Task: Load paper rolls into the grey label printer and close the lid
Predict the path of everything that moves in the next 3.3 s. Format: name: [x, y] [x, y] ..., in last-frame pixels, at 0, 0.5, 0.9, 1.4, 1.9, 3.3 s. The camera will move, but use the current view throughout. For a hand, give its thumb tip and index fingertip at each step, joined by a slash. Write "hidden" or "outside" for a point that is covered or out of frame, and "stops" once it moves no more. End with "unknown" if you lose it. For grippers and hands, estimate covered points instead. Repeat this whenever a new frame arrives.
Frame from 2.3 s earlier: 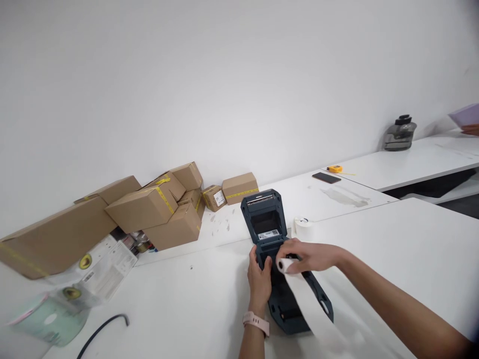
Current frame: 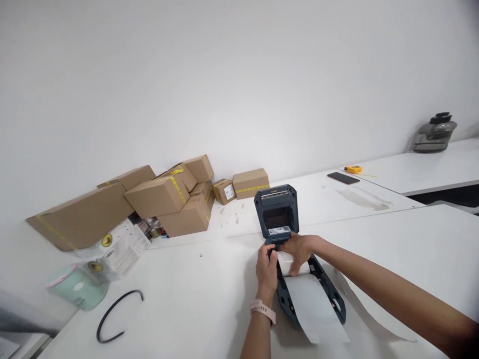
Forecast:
grey label printer: [293, 263] [294, 264] [296, 269] [304, 275] [303, 276] [305, 282]
left hand: [273, 252]/[274, 247] [275, 252]/[275, 247] [269, 255]/[259, 246] [290, 270]/[268, 255] [292, 279]/[271, 265] [331, 331]/[329, 338]
right hand: [295, 279]/[279, 257] [280, 238]/[277, 234] [299, 189]/[284, 192] [330, 274]/[321, 251] [329, 280]/[322, 263] [334, 288]/[315, 273]

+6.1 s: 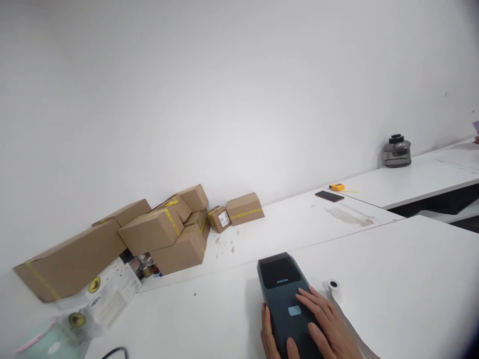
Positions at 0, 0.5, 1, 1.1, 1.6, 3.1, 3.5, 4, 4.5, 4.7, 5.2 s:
grey label printer: [292, 307] [292, 307] [292, 307] [290, 309] [292, 307] [285, 289] [286, 285] [283, 284] [284, 286] [283, 283] [285, 287]
large white label roll: hidden hidden hidden hidden hidden [285, 289] [285, 289] [284, 288] [288, 293] [289, 288] [312, 234]

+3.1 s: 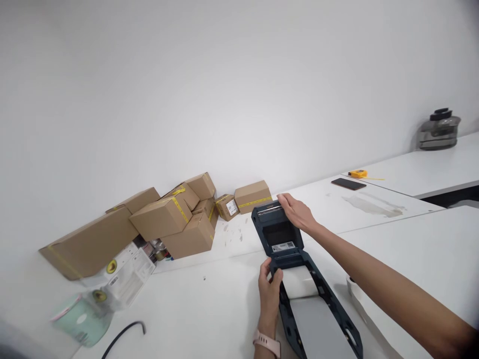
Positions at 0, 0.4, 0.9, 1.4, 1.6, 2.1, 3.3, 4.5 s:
small white paper roll: [352, 286] [352, 286] [352, 286] [352, 286] [352, 286] hidden [318, 272] [303, 281]
large white label roll: [299, 282] [299, 282] [298, 282] [302, 287] [304, 283] [332, 226] [328, 244] [328, 244]
left hand: [278, 268]/[271, 259] [277, 270]/[272, 260] [275, 269]/[263, 257] [274, 269]/[261, 257] [274, 268]/[259, 257] [275, 269]/[260, 257] [275, 270]/[262, 258] [304, 314]/[302, 292]
right hand: [280, 196]/[277, 201] [278, 195]/[277, 203] [287, 263]/[282, 258] [304, 305]/[283, 279] [319, 303]/[286, 276] [330, 223]/[324, 213] [318, 286]/[310, 277] [296, 291]/[293, 286]

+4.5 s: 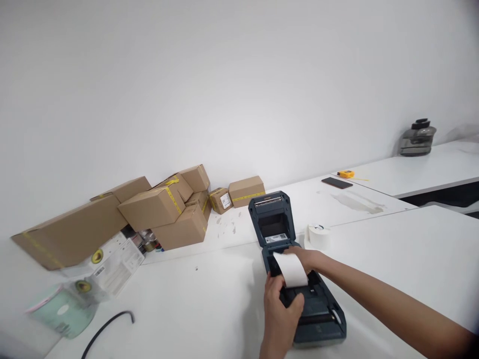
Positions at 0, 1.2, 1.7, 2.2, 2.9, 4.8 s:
grey label printer: [293, 273] [293, 273] [301, 281] [297, 287] stops
small white paper roll: [293, 269] [294, 280] stops
right hand: [287, 279]/[284, 274] [281, 246]/[280, 247] [295, 216]/[283, 219] [323, 302]/[307, 290] [324, 297]/[321, 271] [322, 321]/[314, 286]

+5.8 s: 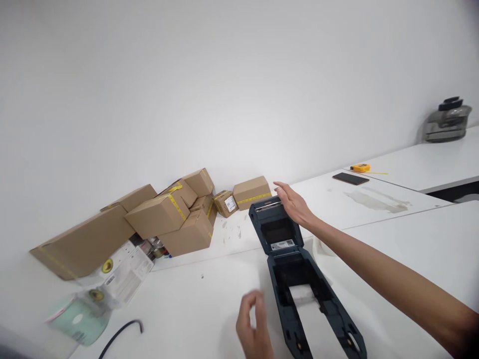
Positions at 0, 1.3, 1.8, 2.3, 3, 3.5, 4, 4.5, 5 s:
grey label printer: [299, 283] [291, 273] [297, 274] [296, 273] [294, 269] [294, 279] stops
small white paper roll: [302, 293] [301, 290] [370, 268] [361, 265] stops
large white label roll: [323, 245] [323, 245] [323, 245] [323, 245] [329, 237] [310, 273] [300, 285] [300, 285] [298, 282]
left hand: [262, 309]/[255, 299] [278, 266]/[257, 252] [277, 262]/[257, 251] [277, 261]/[258, 250] [277, 264]/[258, 251] [276, 264]/[258, 251] [274, 266]/[257, 251] [276, 267]/[268, 253] [278, 268]/[280, 264]
right hand: [279, 188]/[273, 183] [300, 294]/[296, 292] [377, 270]/[363, 264] [374, 271]/[357, 254] [328, 243]/[321, 230] [322, 292]/[295, 275] [308, 309]/[288, 287] [299, 308]/[281, 279] [291, 292]/[287, 270]

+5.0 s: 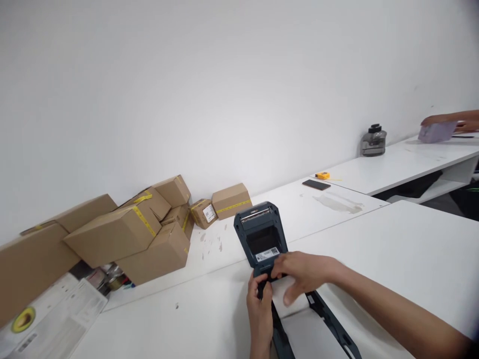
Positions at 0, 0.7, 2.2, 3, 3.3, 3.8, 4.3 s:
grey label printer: [286, 289] [313, 323] [311, 331] [303, 327] [304, 328] [305, 324] [297, 308]
large white label roll: [290, 295] [295, 308] stops
left hand: [267, 281]/[267, 276] [236, 314]/[236, 292] outside unknown
right hand: [285, 309]/[277, 283] [310, 268]/[297, 268] outside/[328, 337] [323, 354]/[305, 337] [336, 358]/[312, 327] [355, 333]/[323, 295] [280, 226]/[268, 215]

